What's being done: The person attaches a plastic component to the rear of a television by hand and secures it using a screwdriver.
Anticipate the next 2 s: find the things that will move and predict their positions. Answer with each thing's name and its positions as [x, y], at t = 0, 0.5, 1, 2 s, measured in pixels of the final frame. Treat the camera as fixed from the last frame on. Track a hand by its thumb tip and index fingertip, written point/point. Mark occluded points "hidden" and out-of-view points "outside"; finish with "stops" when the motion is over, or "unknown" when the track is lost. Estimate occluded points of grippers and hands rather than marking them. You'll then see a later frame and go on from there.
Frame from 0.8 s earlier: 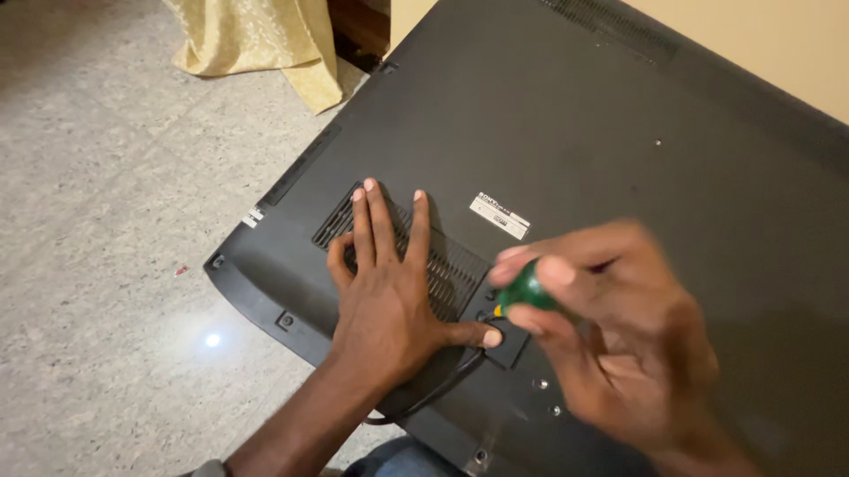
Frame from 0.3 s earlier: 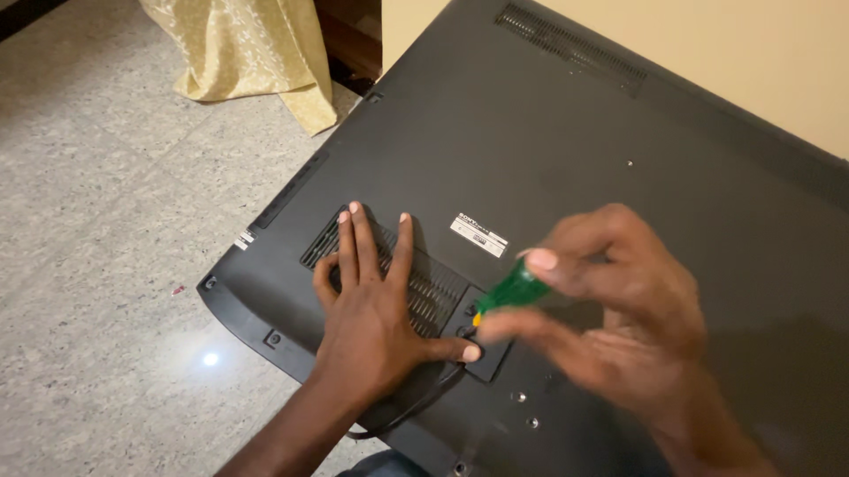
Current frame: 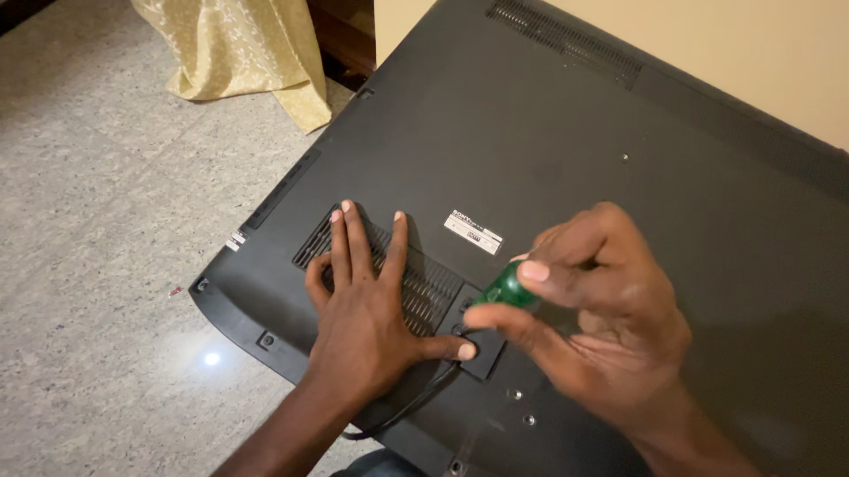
green-handled screwdriver: [504, 290] [480, 314] [502, 292] [501, 288]
right hand: [482, 316]/[527, 250] [501, 355]/[496, 314] [491, 344]/[536, 260] [503, 349]/[534, 261]

